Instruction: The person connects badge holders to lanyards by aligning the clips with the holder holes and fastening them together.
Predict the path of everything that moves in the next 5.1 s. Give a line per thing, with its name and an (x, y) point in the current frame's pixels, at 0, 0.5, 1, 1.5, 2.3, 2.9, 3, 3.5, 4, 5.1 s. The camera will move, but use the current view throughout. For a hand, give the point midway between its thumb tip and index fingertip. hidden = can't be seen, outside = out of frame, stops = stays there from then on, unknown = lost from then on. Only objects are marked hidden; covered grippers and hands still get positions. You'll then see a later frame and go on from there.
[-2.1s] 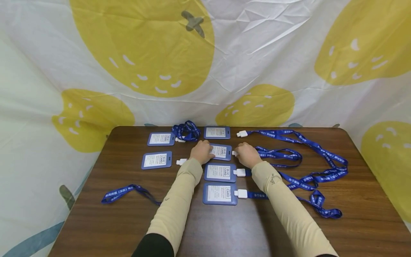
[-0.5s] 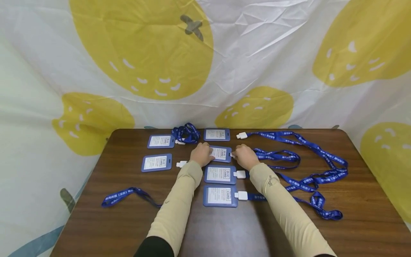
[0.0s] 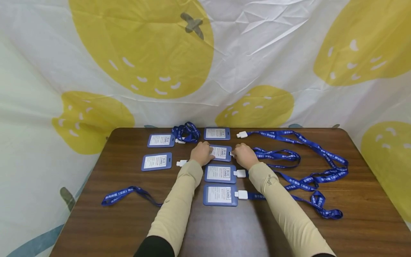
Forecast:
left hand: (210, 153) (210, 153) (210, 154) (210, 154) (210, 154) (210, 154) (210, 154) (210, 154) (210, 153) (206, 145)
right hand: (229, 154) (229, 154) (229, 154) (229, 154) (228, 153) (229, 153) (228, 153) (227, 154) (227, 153) (233, 147)

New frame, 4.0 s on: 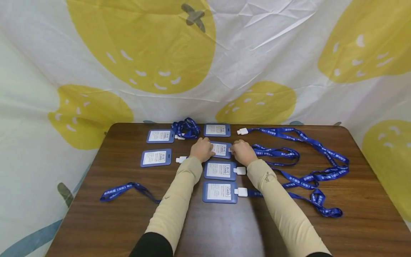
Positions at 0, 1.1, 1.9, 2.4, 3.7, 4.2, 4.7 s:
left hand: (210, 150) (206, 142) (206, 135) (206, 132) (209, 138) stops
right hand: (227, 150) (233, 144) (237, 135) (237, 136) (235, 137) (232, 137) (230, 136)

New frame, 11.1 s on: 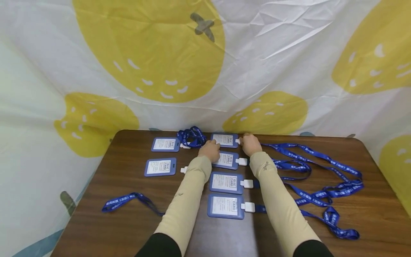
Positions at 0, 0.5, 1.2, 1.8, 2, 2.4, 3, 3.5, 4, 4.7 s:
left hand: (215, 147) (214, 147) (216, 144) (211, 147) (210, 150) (208, 159) (199, 183) (182, 188) (175, 183) (161, 173)
right hand: (236, 141) (237, 144) (235, 145) (237, 150) (237, 152) (239, 162) (245, 187) (243, 192) (224, 188) (200, 178)

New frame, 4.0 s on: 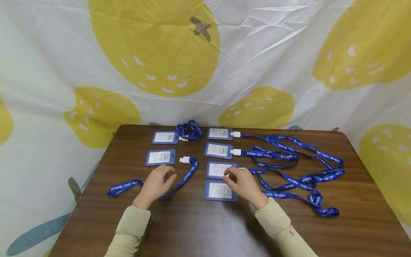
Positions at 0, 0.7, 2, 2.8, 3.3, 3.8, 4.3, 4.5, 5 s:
left hand: (174, 171) (162, 162) (159, 150) (164, 155) stops
right hand: (220, 174) (197, 165) (184, 154) (184, 158) (184, 158) (183, 157) stops

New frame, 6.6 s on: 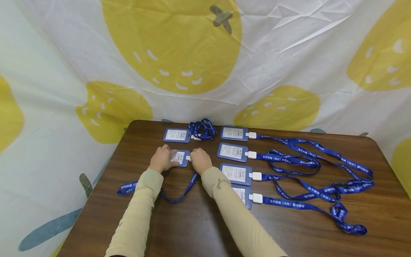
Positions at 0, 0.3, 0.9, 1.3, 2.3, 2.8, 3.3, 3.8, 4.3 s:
left hand: (177, 155) (177, 155) (177, 155) (177, 155) (172, 149) (173, 142) (181, 142) (183, 145) (182, 146)
right hand: (191, 156) (191, 157) (193, 158) (194, 157) (202, 152) (195, 146) stops

